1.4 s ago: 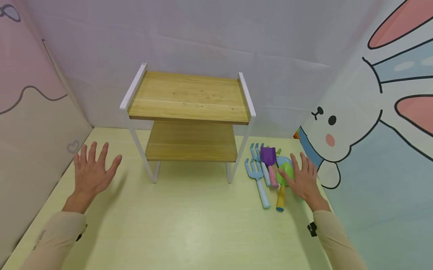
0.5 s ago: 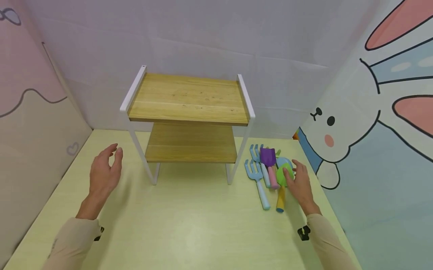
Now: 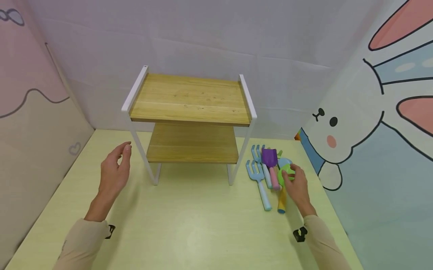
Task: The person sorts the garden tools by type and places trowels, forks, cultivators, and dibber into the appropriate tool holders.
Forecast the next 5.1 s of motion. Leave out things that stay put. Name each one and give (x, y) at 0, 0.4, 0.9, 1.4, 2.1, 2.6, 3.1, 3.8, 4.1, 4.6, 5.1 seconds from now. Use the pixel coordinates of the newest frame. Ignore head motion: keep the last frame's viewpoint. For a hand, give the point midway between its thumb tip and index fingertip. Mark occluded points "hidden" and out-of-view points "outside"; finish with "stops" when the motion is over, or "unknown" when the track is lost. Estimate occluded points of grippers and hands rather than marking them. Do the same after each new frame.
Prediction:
left hand: (127, 145) (131, 144) (136, 142) (137, 141) (139, 144) stops
right hand: (286, 168) (281, 172) (277, 174) (276, 176) (272, 175) (269, 177) (268, 178) (269, 176) (269, 178) (268, 180) (267, 186)

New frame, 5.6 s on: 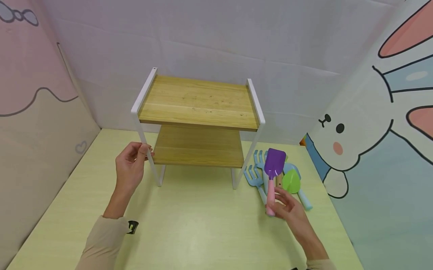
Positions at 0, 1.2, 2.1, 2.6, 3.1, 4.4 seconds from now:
purple shovel with pink handle: (271, 179) (261, 185) (241, 183) (233, 177) (228, 168) (217, 151)
right hand: (270, 195) (260, 202) (241, 201) (235, 195) (229, 185) (216, 164)

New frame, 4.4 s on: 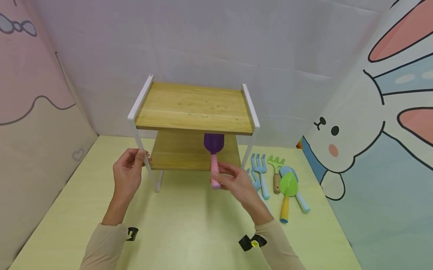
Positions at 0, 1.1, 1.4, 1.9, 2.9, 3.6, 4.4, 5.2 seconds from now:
purple shovel with pink handle: (214, 155) (203, 148) (199, 146) (190, 144) (179, 142) (176, 141) stops
right hand: (213, 169) (202, 159) (197, 156) (187, 154) (173, 152) (170, 151) (171, 152) (177, 154)

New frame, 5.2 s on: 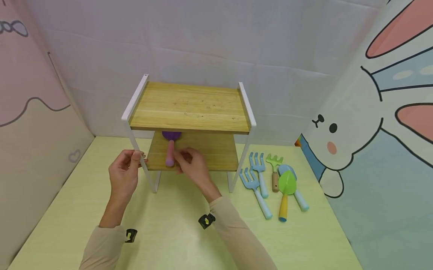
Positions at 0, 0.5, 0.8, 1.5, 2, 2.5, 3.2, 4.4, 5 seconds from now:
right hand: (173, 154) (178, 159) (181, 165) (189, 177) (201, 185) (213, 189) (231, 192) (263, 189) (274, 190)

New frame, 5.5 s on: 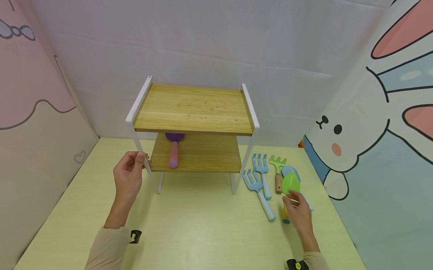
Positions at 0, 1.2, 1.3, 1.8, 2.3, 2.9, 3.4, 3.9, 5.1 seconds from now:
green trowel with yellow handle: (289, 197) (289, 197) (289, 197) (288, 198) (288, 197) (288, 194) (288, 192) (286, 193) (278, 193)
right hand: (286, 194) (287, 205) (286, 206) (286, 205) (287, 202) (287, 201) (285, 200) (284, 202) (275, 206)

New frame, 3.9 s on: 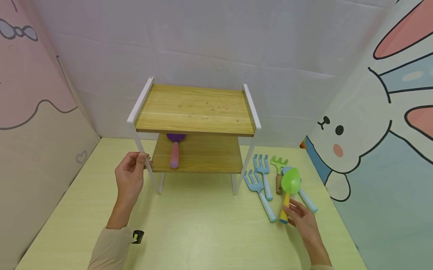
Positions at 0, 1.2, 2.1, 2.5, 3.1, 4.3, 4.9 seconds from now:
green trowel with yellow handle: (288, 194) (280, 194) (272, 196) (268, 196) (261, 196) (239, 190) (232, 184)
right hand: (285, 202) (276, 207) (268, 209) (265, 209) (258, 208) (239, 204) (231, 199)

